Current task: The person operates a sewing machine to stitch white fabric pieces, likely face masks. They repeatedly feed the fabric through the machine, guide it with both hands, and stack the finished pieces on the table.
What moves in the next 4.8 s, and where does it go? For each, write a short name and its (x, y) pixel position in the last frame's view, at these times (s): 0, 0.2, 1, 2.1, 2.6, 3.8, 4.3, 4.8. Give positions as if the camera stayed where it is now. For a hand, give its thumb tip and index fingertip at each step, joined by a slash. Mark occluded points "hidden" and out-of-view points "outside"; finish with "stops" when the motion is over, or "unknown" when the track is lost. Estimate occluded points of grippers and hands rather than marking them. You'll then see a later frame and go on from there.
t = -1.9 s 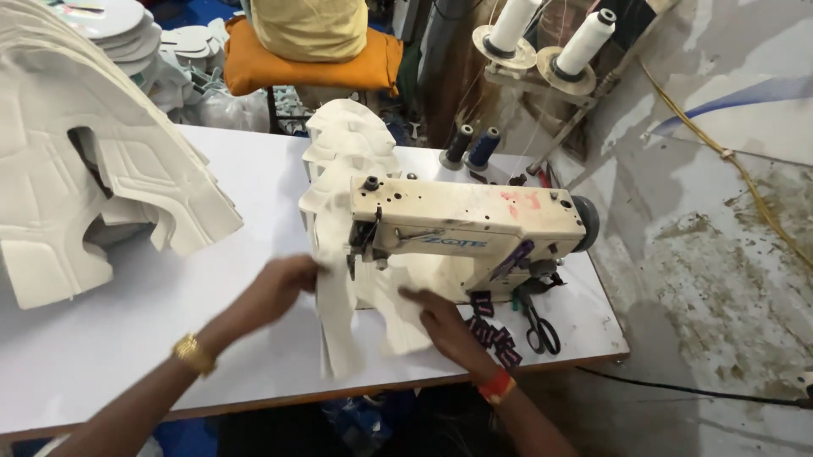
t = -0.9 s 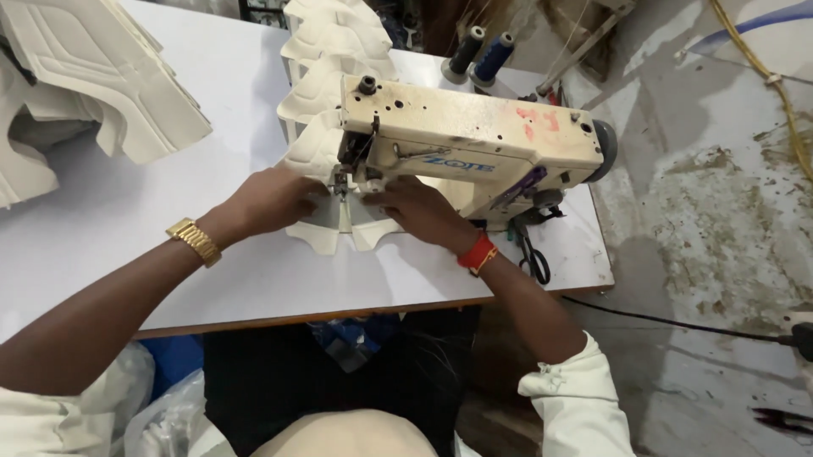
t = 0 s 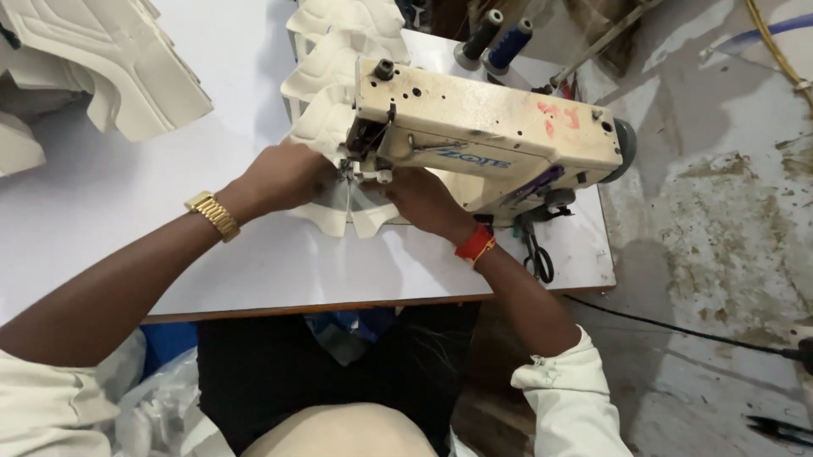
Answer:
white fabric shoe upper: (330, 152) (328, 145) (333, 136) (332, 107) (331, 73) stops
white fabric shoe upper: (76, 51) (76, 51) (76, 51) (76, 51) (76, 51) outside (329, 145) (351, 203)
left hand: (317, 191)/(327, 183) (316, 181)/(322, 175) (315, 162)/(322, 159) (318, 134)/(322, 120) (170, 12)/outside outside (321, 87)/(313, 51) (316, 259)/(333, 235)
right hand: (387, 197)/(364, 189) (386, 191)/(375, 184) (396, 181)/(402, 180) (406, 162)/(401, 153) (395, 199)/(417, 158) (406, 220)/(419, 183) (404, 193)/(424, 161) (410, 253)/(395, 233)

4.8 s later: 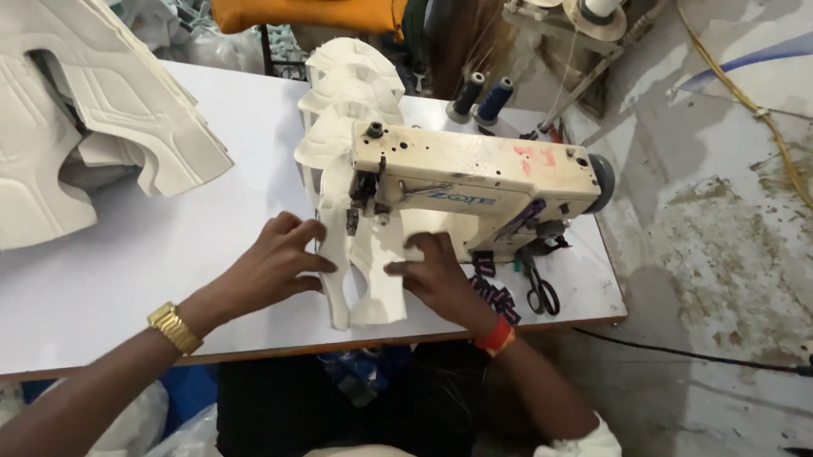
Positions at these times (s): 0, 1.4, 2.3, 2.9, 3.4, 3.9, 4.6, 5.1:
white fabric shoe upper: (343, 235) (335, 204) (332, 193) (331, 179) (335, 161) (336, 149) (320, 138) (320, 138)
white fabric shoe upper: (76, 86) (76, 86) (76, 86) (76, 86) (76, 86) (76, 86) (30, 40) outside
left hand: (317, 289)/(332, 267) (325, 237)/(333, 232) (318, 223)/(323, 221) (319, 201)/(326, 194) (322, 181)/(327, 172) (317, 181)/(326, 159) (14, 83)/outside outside
right hand: (403, 280)/(388, 262) (388, 241)/(365, 234) (384, 228)/(372, 224) (391, 225)/(395, 221) (395, 216)/(395, 202) (388, 218)/(390, 195) (379, 250)/(392, 211) (392, 236)/(417, 201)

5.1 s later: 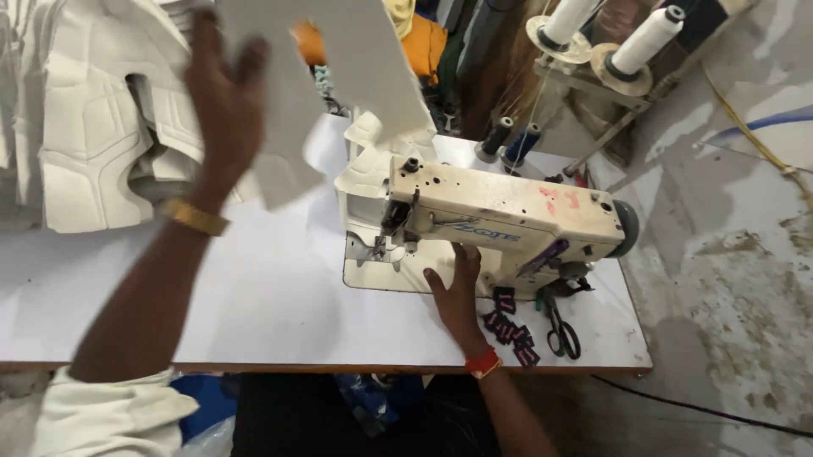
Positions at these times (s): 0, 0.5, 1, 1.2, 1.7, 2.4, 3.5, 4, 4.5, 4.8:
white fabric shoe upper: (299, 63) (360, 234) (385, 268) (381, 259) (374, 241) (370, 239) (373, 226) (373, 215) (372, 207) (371, 198)
left hand: (262, 51)/(228, 11) (359, 207)/(352, 175) (365, 324)/(372, 309) (380, 319)/(382, 312) (360, 272)/(373, 259) (359, 274)/(370, 261) (358, 253)/(370, 247) (362, 237)/(368, 228) (361, 227)/(368, 218) (363, 218)/(369, 209)
right hand: (427, 272)/(452, 240) (442, 287)/(450, 250) (435, 326)/(424, 311) (414, 319)/(404, 304) (421, 279)/(404, 268) (416, 278)/(397, 269) (419, 259)/(419, 252) (425, 260)/(428, 252) (427, 255)/(424, 241) (426, 252)/(426, 232)

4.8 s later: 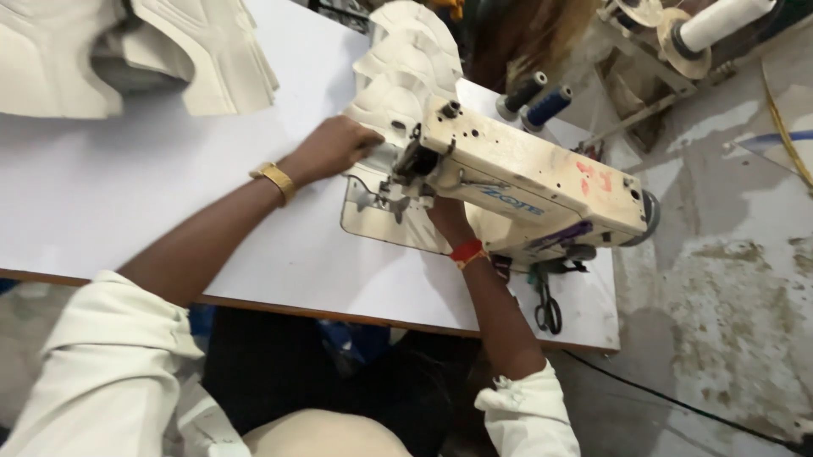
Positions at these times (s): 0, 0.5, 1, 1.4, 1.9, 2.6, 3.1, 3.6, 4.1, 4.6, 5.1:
white fabric shoe upper: (384, 129) (424, 117) stops
white fabric shoe upper: (133, 25) outside outside (382, 71) (381, 223) (384, 191) (385, 186) (380, 178) (378, 173) (378, 168) (379, 155)
left hand: (373, 152)/(380, 142) outside outside (367, 32)/(368, 6) (341, 208)/(366, 200) (366, 221)/(375, 211) (367, 210)/(376, 208) (358, 207)/(370, 204) (353, 199)/(365, 197) (356, 191)/(366, 190) (363, 173)/(369, 171)
right hand: (424, 200)/(428, 179) (414, 241)/(443, 200) (415, 239)/(441, 201) (435, 224)/(475, 198) (455, 276)/(439, 244) (437, 240)/(420, 218) (430, 239)/(410, 223) (427, 234)/(403, 216) (426, 224)/(395, 207) (419, 218)/(428, 218) (426, 218)/(431, 215)

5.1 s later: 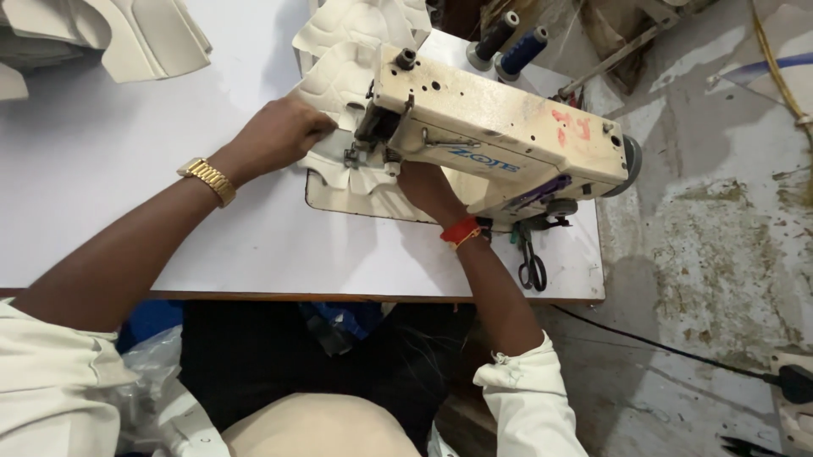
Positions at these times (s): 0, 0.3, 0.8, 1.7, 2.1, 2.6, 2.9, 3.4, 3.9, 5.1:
white fabric shoe upper: (343, 114) (344, 98) (339, 87) (348, 55) stops
white fabric shoe upper: (95, 15) (95, 15) (95, 15) outside outside (322, 100) (335, 191) (345, 177) (340, 149) (335, 132)
left hand: (325, 136)/(332, 133) (323, 122)/(332, 115) (324, 107)/(332, 103) outside outside (321, 57)/(312, 16) (291, 178)/(314, 167) (337, 240)/(340, 230) (318, 183)/(331, 176) (314, 170)/(326, 166)
right hand: (404, 179)/(410, 176) (405, 173)/(410, 168) (410, 163)/(410, 153) (390, 213)/(410, 169) (395, 206)/(418, 164) (401, 174)/(411, 153) (424, 234)/(406, 213) (380, 235)/(367, 218) (393, 202)/(374, 186) (385, 181)/(364, 167)

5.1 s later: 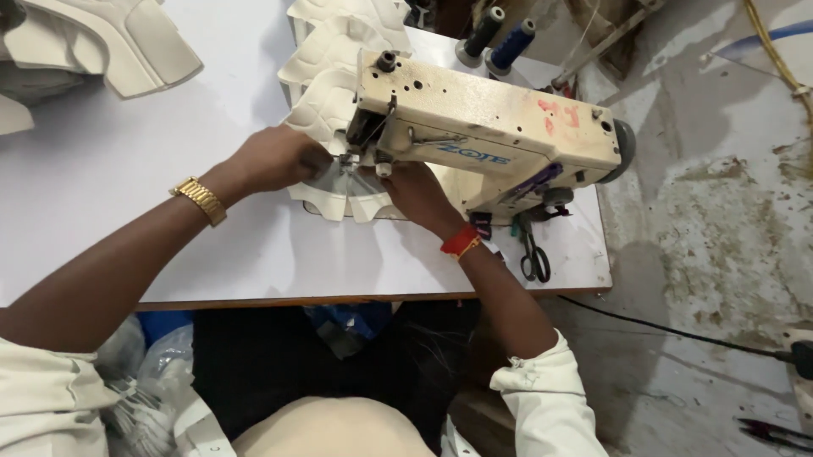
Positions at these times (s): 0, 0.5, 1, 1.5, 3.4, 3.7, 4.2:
white fabric shoe upper: (330, 137) (328, 134) (332, 125) (332, 110) (317, 76) stops
white fabric shoe upper: (83, 23) (83, 23) (83, 23) (83, 23) outside (310, 88) (334, 187)
left hand: (311, 175)/(323, 171) (309, 167)/(325, 159) (318, 151)/(326, 143) (319, 137)/(325, 126) outside (299, 38)/(296, 19) (295, 228)/(318, 207)
right hand: (382, 182)/(361, 169) (384, 181)/(398, 182) (393, 173)/(398, 175) (391, 172)/(398, 162) (394, 202)/(419, 163) (407, 164)/(420, 153) (409, 239)/(391, 215)

